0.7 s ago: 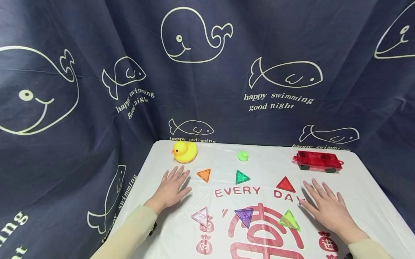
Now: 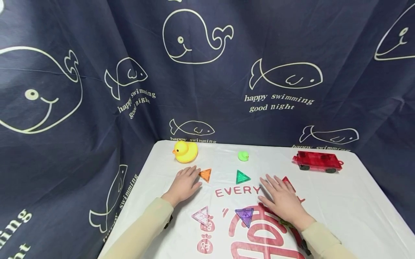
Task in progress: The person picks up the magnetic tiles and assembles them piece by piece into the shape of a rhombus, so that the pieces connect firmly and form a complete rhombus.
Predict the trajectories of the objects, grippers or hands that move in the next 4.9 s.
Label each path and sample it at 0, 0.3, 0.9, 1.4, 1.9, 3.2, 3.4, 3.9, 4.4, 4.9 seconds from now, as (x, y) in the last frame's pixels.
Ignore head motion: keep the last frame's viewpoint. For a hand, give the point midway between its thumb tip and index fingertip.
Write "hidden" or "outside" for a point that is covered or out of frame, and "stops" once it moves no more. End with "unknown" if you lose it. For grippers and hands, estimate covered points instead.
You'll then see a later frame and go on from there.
orange triangle tile: (206, 175) (206, 175) (206, 175) (207, 174) (207, 174) (204, 178) (203, 180) (202, 183) stops
pink triangle tile: (202, 217) (202, 217) (202, 217) (201, 216) (201, 217) (210, 204) (210, 203) (210, 198) (209, 195) (210, 193)
left hand: (204, 176) (207, 175) (210, 175) (211, 177) (210, 177) (207, 181) (207, 183) (205, 185) stops
right hand: (264, 189) (244, 193) (212, 212) (205, 219) (206, 218) (215, 204) (216, 202) (216, 198) (215, 194) (215, 192)

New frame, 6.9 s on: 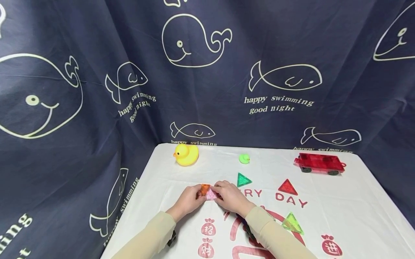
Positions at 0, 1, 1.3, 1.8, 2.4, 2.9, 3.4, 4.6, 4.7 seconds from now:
right hand: (216, 194) (220, 193) (227, 190) (240, 181) (243, 181) (244, 179) (247, 180) (248, 187) (247, 187)

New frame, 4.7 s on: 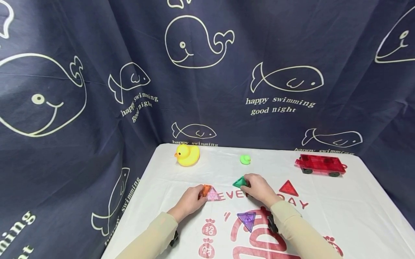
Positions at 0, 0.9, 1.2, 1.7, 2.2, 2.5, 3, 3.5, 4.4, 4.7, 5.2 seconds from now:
dark green triangle tile: (241, 182) (229, 184) (226, 184) (223, 184) stops
left hand: (209, 198) (210, 198) (211, 197) (214, 194) (216, 192) stops
right hand: (248, 188) (233, 191) (231, 191) (227, 190) (227, 190) (226, 190) (225, 190) (225, 190) (225, 192) stops

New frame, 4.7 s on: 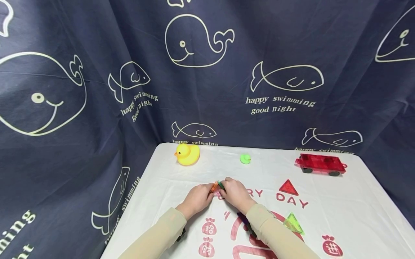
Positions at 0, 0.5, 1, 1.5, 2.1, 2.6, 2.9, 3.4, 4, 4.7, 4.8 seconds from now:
purple triangle tile: (245, 218) (245, 218) (245, 218) (245, 218) (245, 218) (248, 218) (249, 219) (250, 219) (248, 217) (238, 211) (237, 210)
red triangle tile: (288, 188) (288, 188) (288, 188) (288, 188) (288, 188) (288, 187) (289, 188) (287, 187) (281, 188) (265, 194) (264, 195)
left hand: (217, 191) (217, 191) (215, 195) (224, 202) (240, 211) (250, 219) (254, 223) (256, 225) (252, 221) (243, 214) (242, 214)
right hand: (225, 191) (227, 192) (233, 193) (250, 189) (278, 183) (289, 186) (291, 188) (289, 187) (283, 188) (267, 194) (264, 196)

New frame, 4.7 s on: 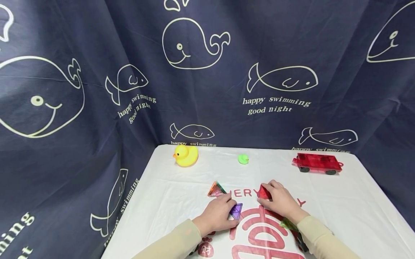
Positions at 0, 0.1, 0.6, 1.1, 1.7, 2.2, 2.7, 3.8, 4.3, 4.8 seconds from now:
purple triangle tile: (237, 211) (235, 210) (234, 207) (236, 206) (238, 206) (240, 206) (240, 202) (242, 197) stops
red triangle tile: (263, 193) (261, 194) (259, 196) (259, 196) (259, 196) (259, 196) (258, 196) (250, 198) stops
left hand: (241, 214) (240, 213) (239, 210) (242, 209) (244, 207) (242, 216) (241, 212) (242, 207) stops
right hand: (265, 194) (262, 196) (259, 197) (259, 197) (259, 197) (259, 197) (258, 197) (248, 200) stops

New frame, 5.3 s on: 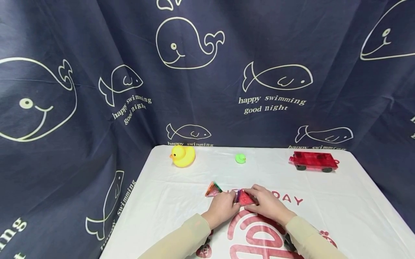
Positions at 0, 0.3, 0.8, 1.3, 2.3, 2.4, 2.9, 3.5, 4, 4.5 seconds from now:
lime green triangle tile: hidden hidden (286, 221) (286, 219) (286, 218) (285, 217) (283, 212) (278, 204) (270, 199) (261, 194)
right hand: (248, 200) (255, 201) (279, 210) (286, 217) (288, 219) (287, 217) (284, 212) (281, 207) (277, 203) (267, 199)

